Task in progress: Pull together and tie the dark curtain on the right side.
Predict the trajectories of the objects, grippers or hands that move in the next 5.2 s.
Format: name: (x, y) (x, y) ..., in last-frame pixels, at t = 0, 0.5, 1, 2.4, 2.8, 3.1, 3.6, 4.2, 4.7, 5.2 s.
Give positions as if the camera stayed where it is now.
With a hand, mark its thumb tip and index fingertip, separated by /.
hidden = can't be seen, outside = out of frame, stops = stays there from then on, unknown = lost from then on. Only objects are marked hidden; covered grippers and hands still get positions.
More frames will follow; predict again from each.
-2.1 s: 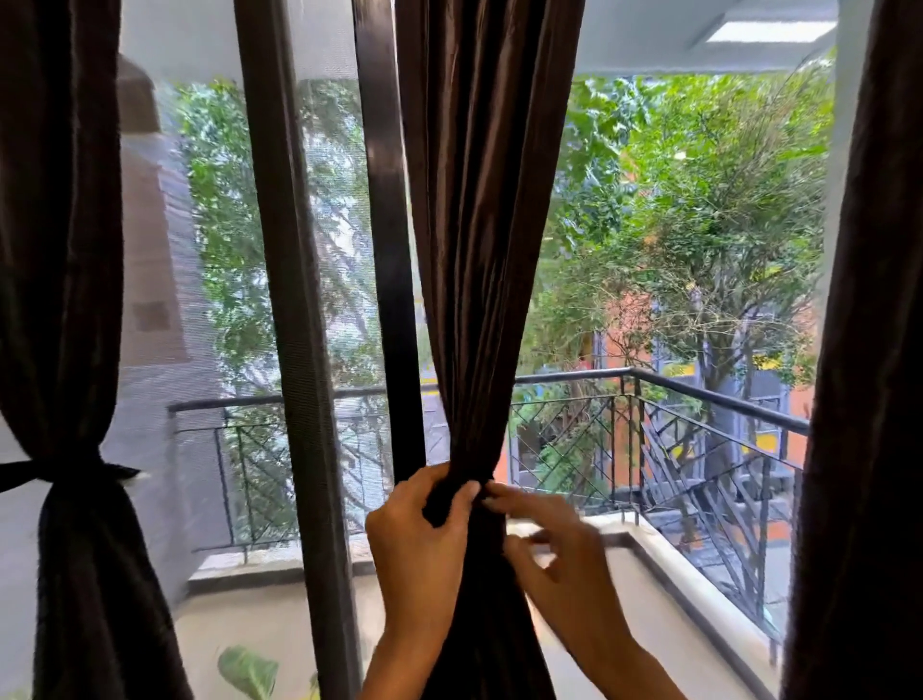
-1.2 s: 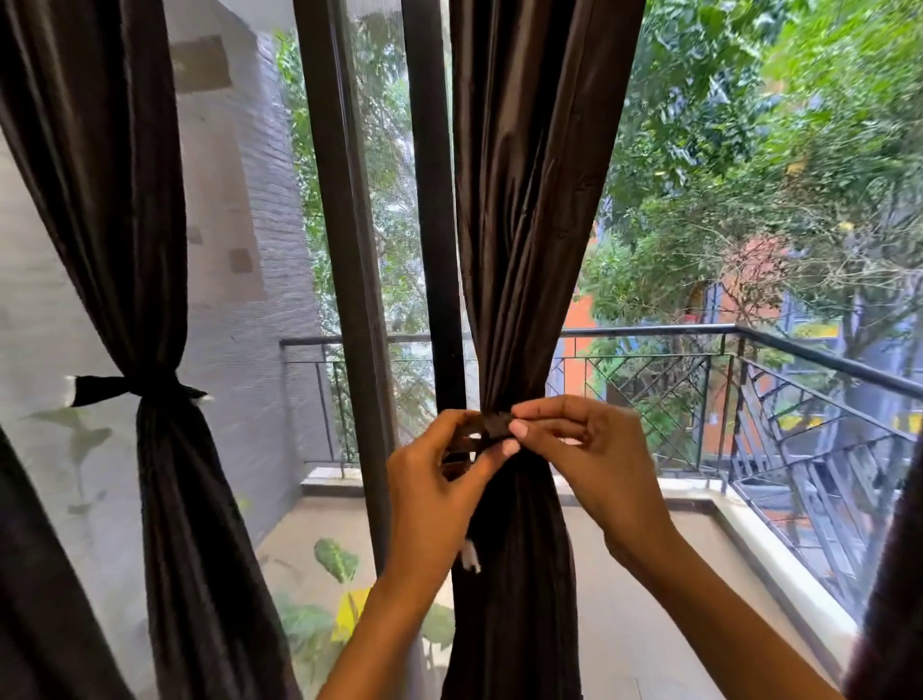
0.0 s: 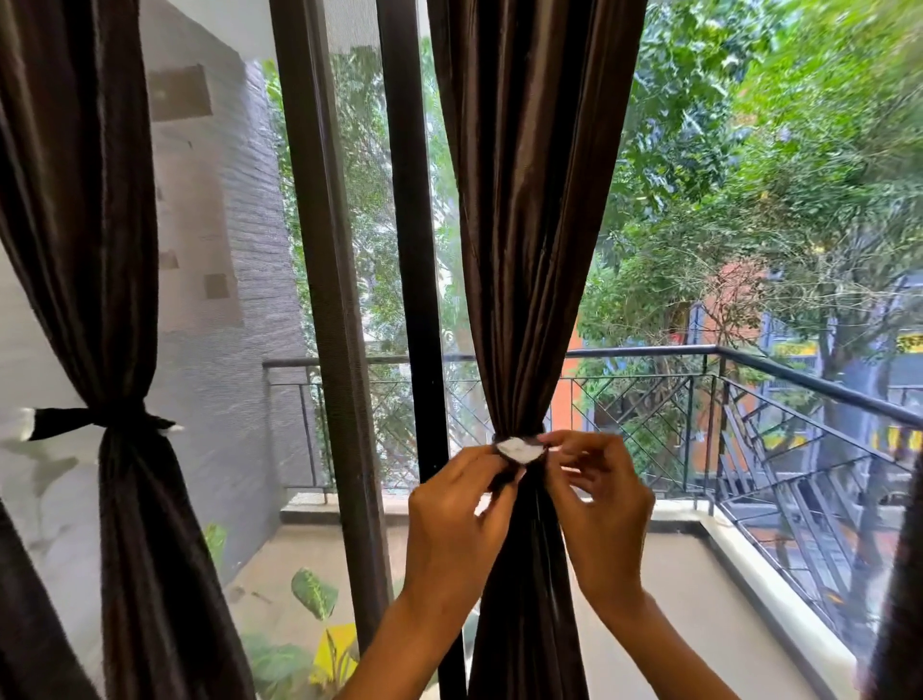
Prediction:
dark brown curtain: (522, 303) (505, 309) (511, 319) (520, 315) (517, 317) (527, 312) (507, 316) (539, 275) (562, 276) (553, 271)
dark tieback with white tag: (519, 450) (498, 435) (502, 452) (508, 448) (499, 453) (501, 454) (480, 446) (524, 434) (546, 435) (533, 436)
left hand: (515, 472)/(520, 449) (492, 457)/(498, 442) (509, 476)/(490, 441) (497, 440)/(492, 428) (484, 449)/(479, 439) (482, 453)/(483, 434) (444, 423)/(449, 412) (472, 415)/(480, 414) (523, 427)/(511, 442) (517, 426)/(511, 423)
right hand: (542, 453)/(554, 445) (522, 443)/(516, 417) (522, 451)/(511, 438) (529, 456)/(533, 437) (530, 454)/(524, 442) (532, 459)/(535, 449) (519, 469)/(520, 474) (553, 461)/(553, 440) (536, 437)/(571, 426) (616, 452)/(622, 459)

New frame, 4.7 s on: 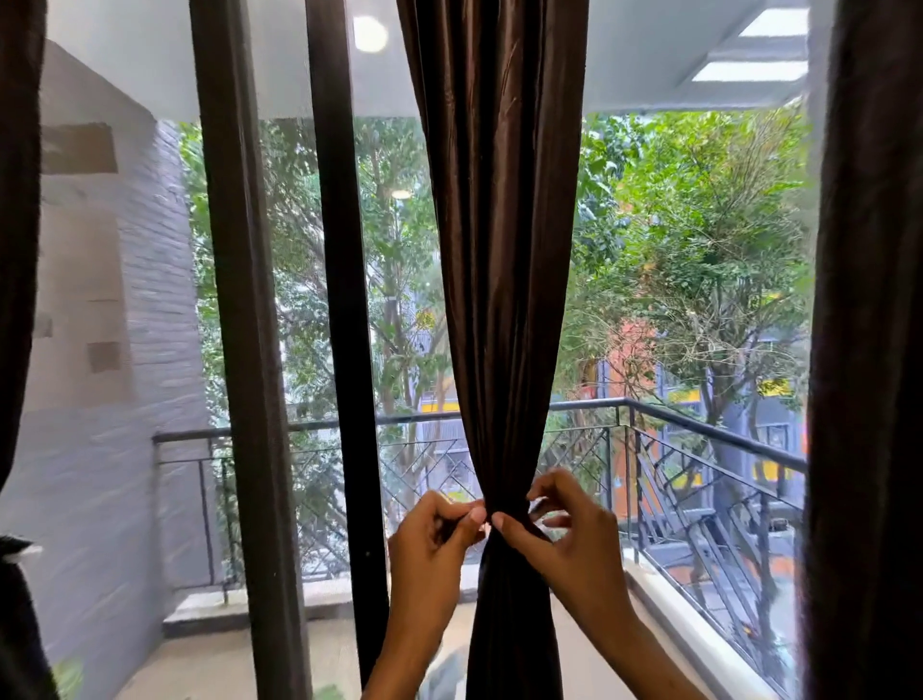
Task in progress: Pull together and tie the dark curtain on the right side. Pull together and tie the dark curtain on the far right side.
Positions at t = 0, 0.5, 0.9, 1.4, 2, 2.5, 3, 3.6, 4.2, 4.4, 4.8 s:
dark brown curtain: (505, 346) (495, 343) outside stops
dark brown curtain: (868, 361) (868, 361) (868, 361) (868, 361) outside outside outside outside outside outside outside
dark tieback with white tag: (505, 517) (494, 521) (541, 532) hidden hidden hidden hidden hidden hidden hidden hidden
left hand: (477, 508)/(467, 527) (475, 510)/(468, 507) (709, 435)/(698, 430) outside outside outside outside outside outside outside outside
right hand: (492, 518)/(527, 504) (574, 527)/(583, 536) (833, 472)/(849, 452) outside outside outside outside outside outside outside outside

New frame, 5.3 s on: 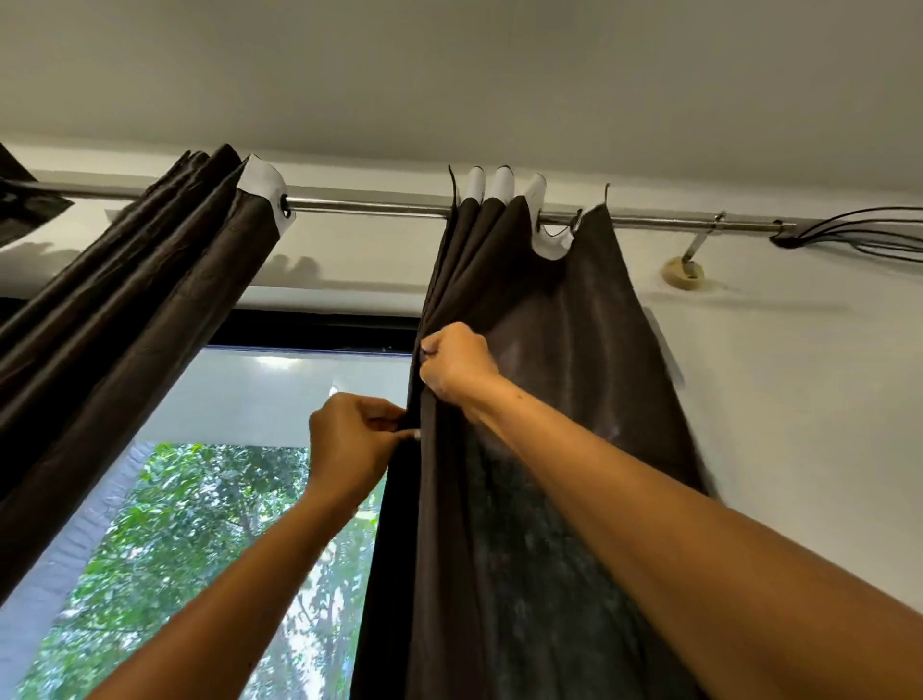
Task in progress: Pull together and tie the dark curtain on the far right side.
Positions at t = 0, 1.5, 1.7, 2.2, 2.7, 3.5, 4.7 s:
dark brown curtain: (526, 447) (427, 444) (473, 446) (458, 466) (435, 473) outside outside
left hand: (423, 432)/(413, 415) (375, 456)/(379, 433) (460, 458)/(452, 428) (444, 459)/(431, 434) (431, 539)/(405, 542) outside unknown
right hand: (433, 367)/(427, 377) (441, 369)/(437, 366) (504, 412)/(486, 386) (472, 456)/(489, 442) (447, 536)/(456, 477) unknown

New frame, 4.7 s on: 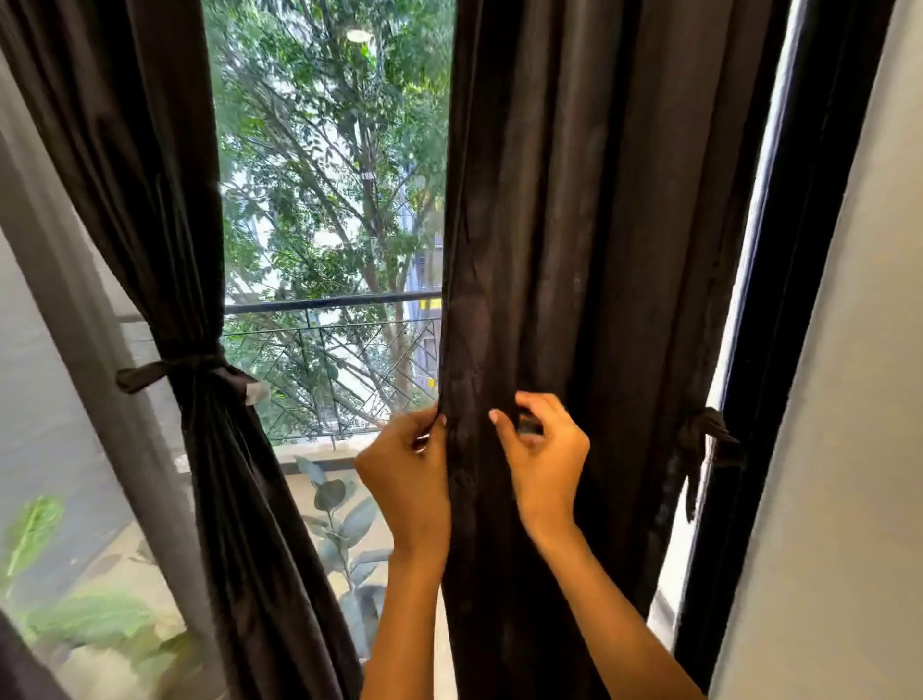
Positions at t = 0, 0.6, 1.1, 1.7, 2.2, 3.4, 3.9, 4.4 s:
dark brown curtain: (577, 318) (572, 311) (556, 316) (580, 334) (598, 344) (568, 336) (599, 342) (593, 344)
left hand: (441, 418)/(442, 402) (476, 425)/(470, 407) (436, 416)/(443, 401) (434, 424)/(426, 414) (460, 436)/(458, 417) (462, 423)/(458, 418) (471, 429)/(471, 428) (481, 436)/(473, 424)
right hand: (496, 413)/(510, 392) (468, 469)/(455, 435) (479, 444)/(477, 395) (497, 399)/(582, 364) (488, 494)/(469, 428) (496, 455)/(502, 414) (516, 484)/(512, 445) (497, 444)/(490, 405)

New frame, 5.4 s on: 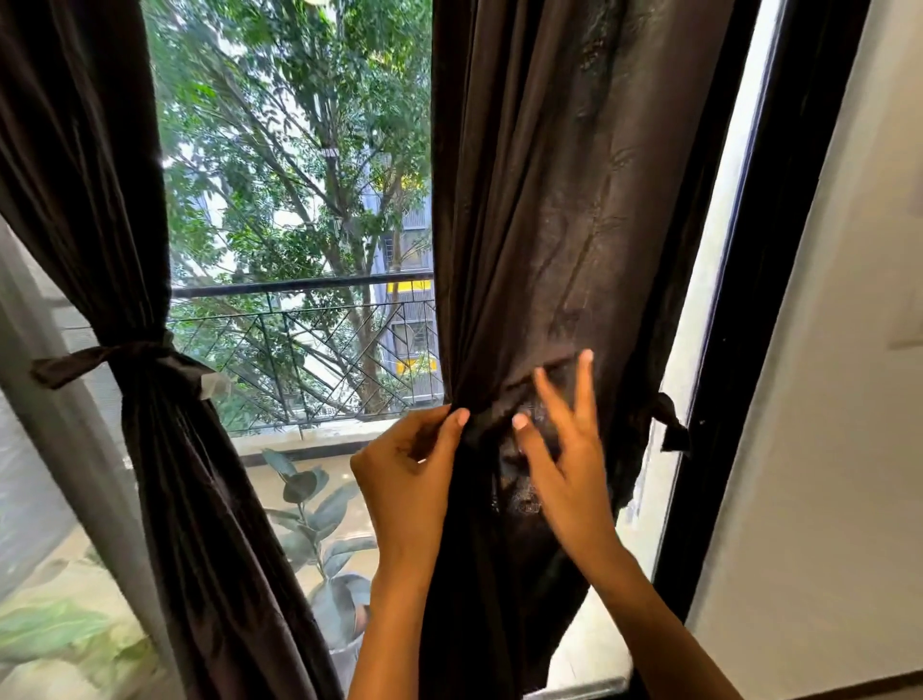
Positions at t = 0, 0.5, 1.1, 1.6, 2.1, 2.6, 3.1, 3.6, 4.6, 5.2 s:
dark brown curtain: (555, 318) (546, 310) (570, 309) (553, 299) (609, 305) (604, 303) (590, 276) (578, 249) (578, 263) (585, 267)
dark fabric tieback: (668, 426) (668, 426) (668, 426) (668, 426) (668, 426) (652, 419) (639, 413) (627, 408) (617, 448) (608, 431)
left hand: (462, 411)/(459, 405) (482, 421)/(488, 415) (469, 405)/(464, 404) (506, 423)/(506, 409) (548, 439)/(546, 427) (543, 423)/(541, 423) (585, 422)/(594, 420) (566, 405)/(570, 404) (599, 422)/(606, 412) (588, 420)/(590, 419)
right hand: (509, 411)/(541, 362) (517, 443)/(498, 401) (529, 389)/(606, 344) (555, 459)/(545, 404) (572, 455)/(561, 438) (599, 410)/(671, 349) (597, 458)/(573, 387) (611, 397)/(620, 378) (626, 459)/(617, 421) (610, 436)/(613, 438)

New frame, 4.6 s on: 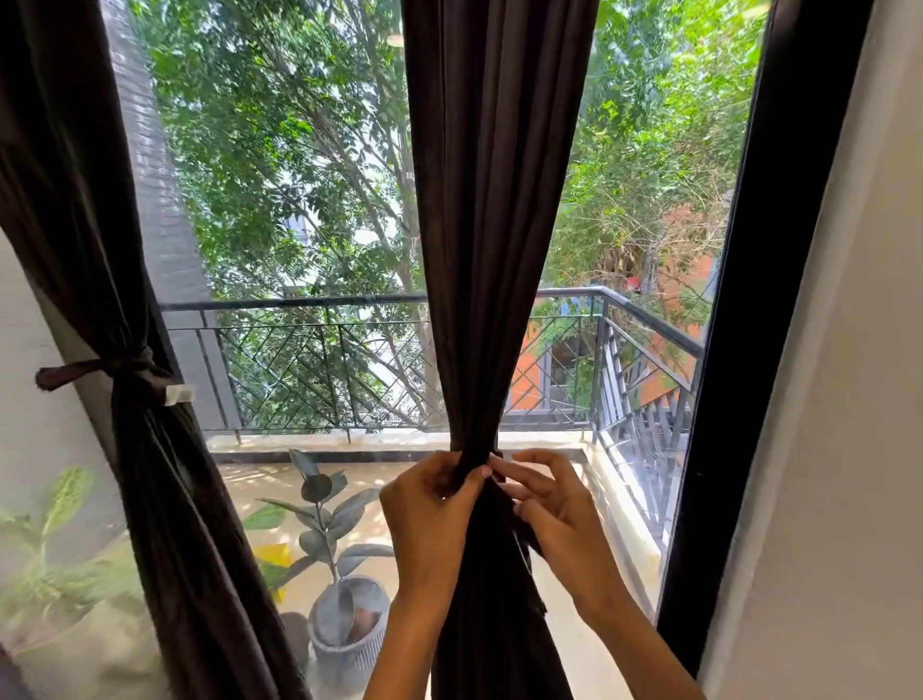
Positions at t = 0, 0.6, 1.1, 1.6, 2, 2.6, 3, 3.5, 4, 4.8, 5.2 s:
dark brown curtain: (482, 310) (496, 313) (500, 305) (479, 302) (492, 299) (523, 301) (527, 322) (552, 349) (526, 322) (523, 304) (536, 285)
dark fabric tieback: (505, 494) (500, 475) (502, 478) (477, 464) (487, 457) (444, 454) (453, 482) (595, 516) (499, 481) (496, 462) (508, 457)
left hand: (489, 466)/(487, 457) (483, 462)/(478, 462) (500, 478)/(484, 464) (471, 470)/(466, 459) (481, 476)/(477, 465) (465, 465)/(425, 409) (469, 478)/(473, 474) (476, 476)/(475, 485) (482, 512)/(497, 470) (500, 467)/(513, 458) (522, 482)/(515, 457)
right hand: (518, 505)/(508, 467) (509, 480)/(511, 483) (492, 482)/(505, 471) (496, 466)/(509, 467) (511, 455)/(512, 453) (490, 470)/(492, 453) (512, 554)/(509, 534) (560, 508)/(610, 523) (522, 472)/(492, 441) (510, 481)/(503, 472) (525, 464)/(534, 463)

